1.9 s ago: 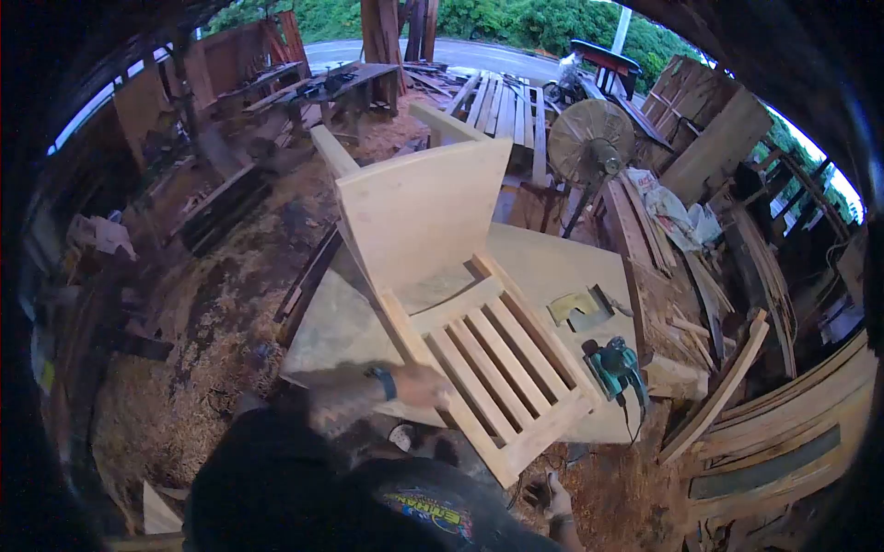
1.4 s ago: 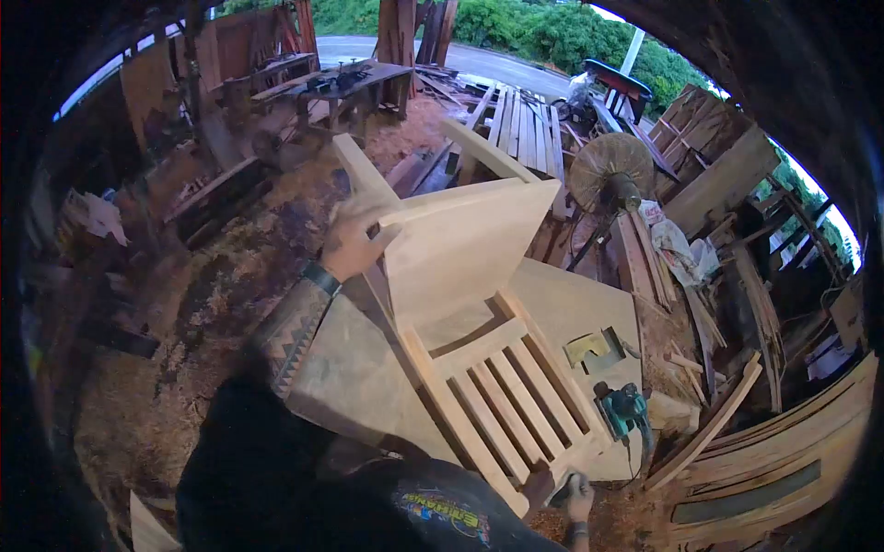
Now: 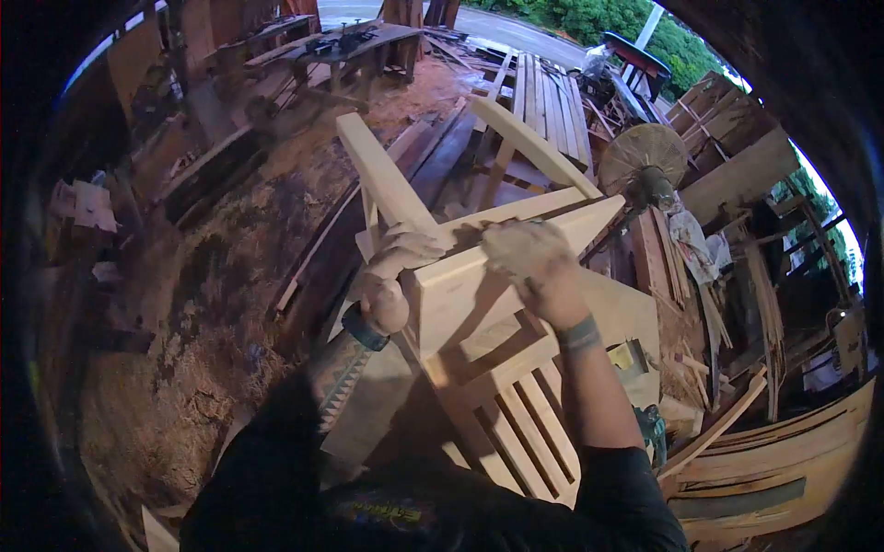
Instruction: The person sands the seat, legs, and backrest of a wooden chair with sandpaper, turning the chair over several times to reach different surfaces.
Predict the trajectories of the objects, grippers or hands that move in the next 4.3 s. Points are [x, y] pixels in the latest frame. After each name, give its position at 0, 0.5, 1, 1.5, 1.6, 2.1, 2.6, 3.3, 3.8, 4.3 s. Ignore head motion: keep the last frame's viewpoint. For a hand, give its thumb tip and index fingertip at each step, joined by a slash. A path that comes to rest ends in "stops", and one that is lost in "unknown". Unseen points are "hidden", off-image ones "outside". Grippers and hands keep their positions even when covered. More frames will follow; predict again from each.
wooden chair with slatted back: [477, 310] [502, 291] [510, 288] [518, 290] [518, 286] [493, 298] [503, 291] [500, 290] stops
folded sheet of sandpaper: [518, 237] [429, 283] [437, 280] [469, 276] [442, 275] [556, 220] [613, 198] [566, 219] [571, 219] [576, 227]
left hand: [395, 279]/[432, 259] [387, 283]/[432, 265] [402, 278]/[423, 263] [404, 281]/[428, 265] [394, 282]/[432, 260] [377, 279]/[428, 268] [401, 288]/[422, 255] [410, 301]/[419, 261] [431, 292]/[423, 260] [390, 287]/[412, 245]
right hand: [493, 278]/[484, 238] [441, 321]/[417, 288] [450, 315]/[429, 287] [455, 312]/[437, 290] [441, 323]/[422, 296] [549, 239]/[542, 210] [615, 209]/[614, 194] [552, 236]/[547, 213] [551, 228]/[550, 206] [534, 244]/[533, 226]

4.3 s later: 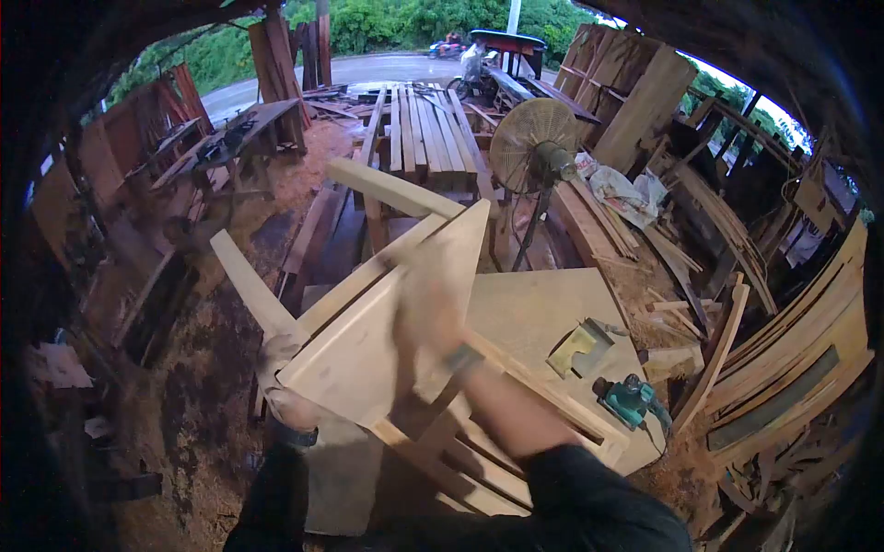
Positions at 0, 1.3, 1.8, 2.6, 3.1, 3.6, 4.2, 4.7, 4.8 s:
wooden chair with slatted back: [387, 352] [401, 364] stops
folded sheet of sandpaper: [428, 262] hidden hidden hidden hidden [487, 487] [331, 497] [193, 421] [174, 399]
left hand: [272, 393]/[287, 344] [348, 489]/[342, 470] [288, 415]/[288, 400] [400, 220]/[412, 214] [372, 218]/[375, 211] [243, 413]/[245, 399] [343, 508]/[318, 478] [197, 423]/[202, 420] [174, 399]/[179, 391]
right hand: [390, 300]/[385, 281] [554, 322]/[555, 314] [621, 484]/[621, 488] [588, 450]/[582, 456] [618, 405]/[605, 407] [493, 470]/[481, 473] [363, 514]/[345, 483] [313, 499]/[313, 477] [317, 504]/[317, 483]

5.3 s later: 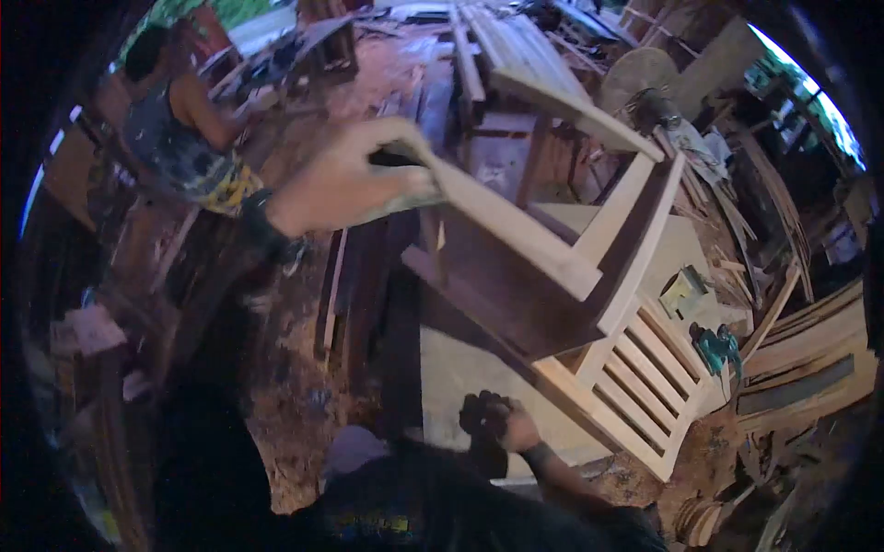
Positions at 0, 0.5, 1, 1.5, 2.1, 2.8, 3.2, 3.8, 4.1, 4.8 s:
folded sheet of sandpaper: [401, 159] [590, 227] [612, 250] [579, 222] [622, 192] [654, 170] [664, 164] [543, 102] [505, 74] [503, 78]
left hand: [426, 185]/[423, 169] [586, 252]/[587, 230] [607, 273]/[614, 246] [581, 256]/[589, 224] [628, 206]/[620, 189] [648, 168]/[658, 167] [659, 169]/[668, 163] [560, 102]/[557, 99] [516, 79]/[517, 74] [500, 82]/[518, 73]
right hand: [486, 426]/[486, 405] [467, 413]/[479, 387] [471, 412]/[483, 387] stops

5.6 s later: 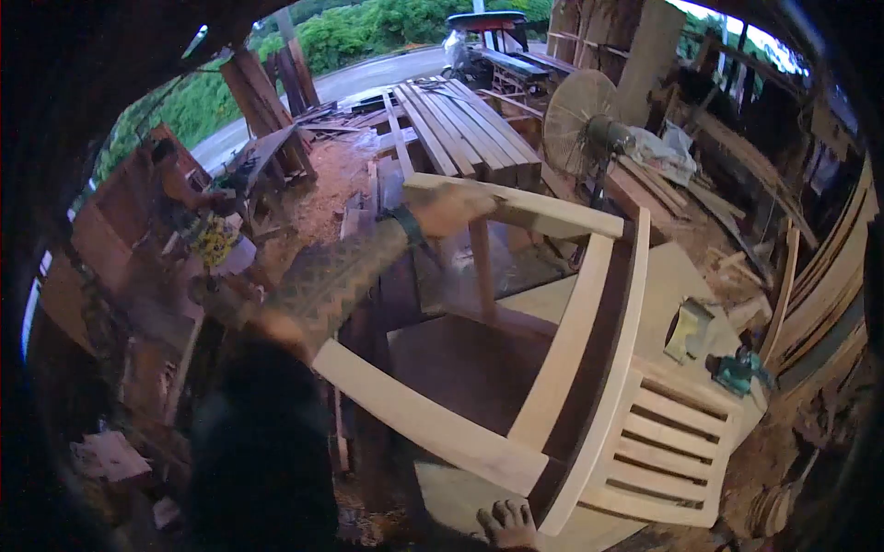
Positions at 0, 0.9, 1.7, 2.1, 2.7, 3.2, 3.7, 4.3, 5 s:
wooden chair with slatted back: [594, 386] [594, 386] [594, 386] [594, 386] [594, 386] [594, 386] [599, 435] [666, 490] [589, 452]
folded sheet of sandpaper: [486, 207] [456, 201] [439, 439] [461, 476] [393, 381] [614, 331] [613, 297] [420, 308] [333, 520]
left hand: [472, 207]/[486, 202] [450, 199]/[469, 186] [420, 458]/[439, 436] [448, 495]/[473, 472] [388, 396]/[400, 368] [607, 319]/[608, 310] [610, 307]/[600, 294] [390, 295]/[460, 296] [310, 531]/[340, 499]
right hand: [477, 538]/[481, 516] [472, 537]/[480, 514] [475, 544]/[483, 518] outside outside [735, 509]/[720, 501] [746, 507]/[741, 496] unknown

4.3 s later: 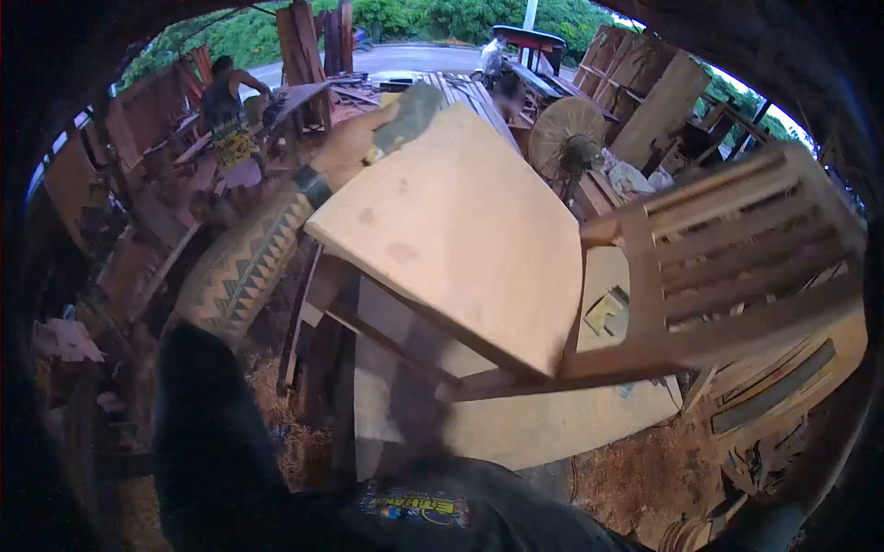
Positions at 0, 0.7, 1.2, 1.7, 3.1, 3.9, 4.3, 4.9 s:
wooden chair with slatted back: [511, 276] [472, 273] [468, 319] [490, 333] stops
folded sheet of sandpaper: [405, 117] [315, 236] [339, 324] [286, 367] [499, 475] [622, 373] [473, 419] [497, 394]
left hand: [399, 109]/[416, 120] [302, 230]/[324, 230] [317, 323]/[347, 317] [269, 377]/[277, 354] [461, 370]/[466, 355] [457, 370]/[470, 355] [456, 365]/[467, 354] [456, 354]/[460, 344]
right hand: [862, 252]/[857, 244] [655, 125]/[664, 110] [685, 167]/[688, 151] [595, 435]/[593, 426] [506, 478]/[506, 458] [620, 386]/[621, 363] [473, 440]/[468, 418] [497, 406]/[495, 398]

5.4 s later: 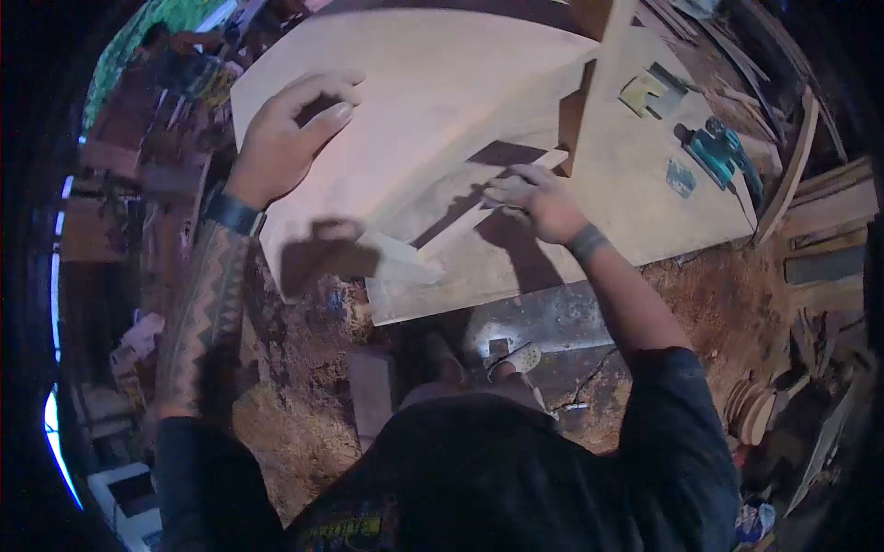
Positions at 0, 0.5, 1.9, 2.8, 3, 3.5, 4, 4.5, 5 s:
folded sheet of sandpaper: [500, 196] [471, 218] [427, 238] [431, 255] [430, 247] [424, 236] [433, 251] [444, 248] [473, 221]
right hand: [501, 221]/[486, 202] [483, 243]/[455, 221] [428, 242]/[437, 232] [421, 253]/[437, 245] [425, 256]/[440, 248] [421, 248]/[438, 239] [421, 253]/[443, 254] [432, 253]/[455, 247] [474, 224]/[471, 203]

